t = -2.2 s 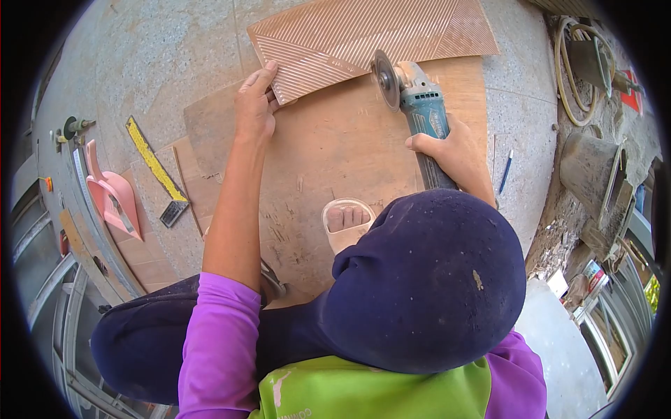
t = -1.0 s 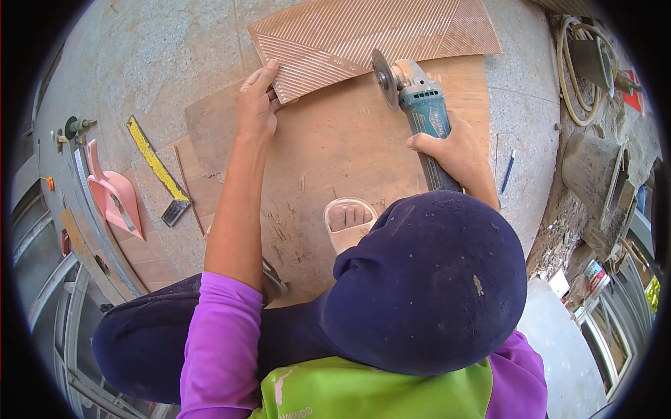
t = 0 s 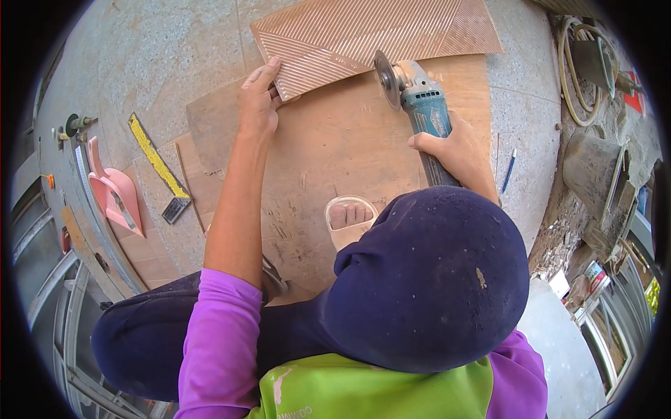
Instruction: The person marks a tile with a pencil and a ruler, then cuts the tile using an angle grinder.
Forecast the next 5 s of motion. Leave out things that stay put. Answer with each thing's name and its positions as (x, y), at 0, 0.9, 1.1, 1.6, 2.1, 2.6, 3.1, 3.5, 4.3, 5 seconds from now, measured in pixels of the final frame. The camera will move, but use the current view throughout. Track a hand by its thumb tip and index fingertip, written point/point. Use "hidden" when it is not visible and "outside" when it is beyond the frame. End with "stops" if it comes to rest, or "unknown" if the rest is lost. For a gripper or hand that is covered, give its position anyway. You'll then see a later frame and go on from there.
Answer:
teal angle grinder: (426, 112) (428, 111) (428, 110) (430, 112) (429, 113) (429, 110) (438, 120) (433, 116) (429, 115) (428, 115)
right hand: (417, 143)/(431, 131) (418, 138)/(431, 131) (417, 138)/(430, 132) (419, 139)/(432, 134) (418, 141)/(432, 137) (417, 137)/(430, 134) (427, 148)/(441, 141) (423, 143)/(436, 137) (418, 141)/(431, 136) (415, 140)/(429, 136)

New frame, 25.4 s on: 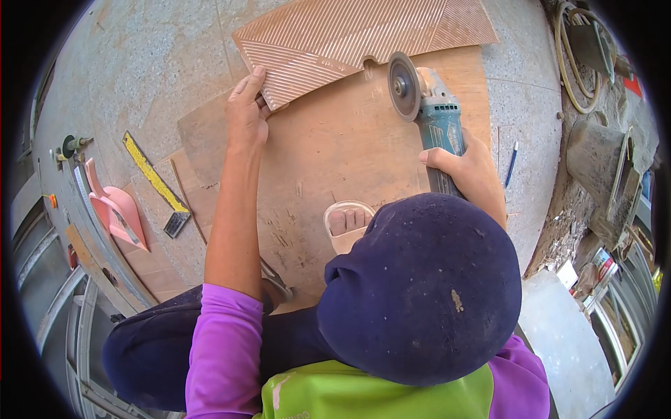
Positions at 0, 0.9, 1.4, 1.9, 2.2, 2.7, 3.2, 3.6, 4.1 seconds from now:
teal angle grinder: (438, 126) (421, 112) (422, 115) (433, 125) (425, 120) (422, 116) (422, 118) stops
right hand: (428, 155)/(439, 151) (411, 140)/(424, 134) (411, 142)/(424, 139) (423, 154)/(433, 151) (415, 150)/(427, 146) (411, 144)/(423, 142) (411, 146)/(423, 144) (416, 150)/(428, 146) (415, 150)/(426, 145)

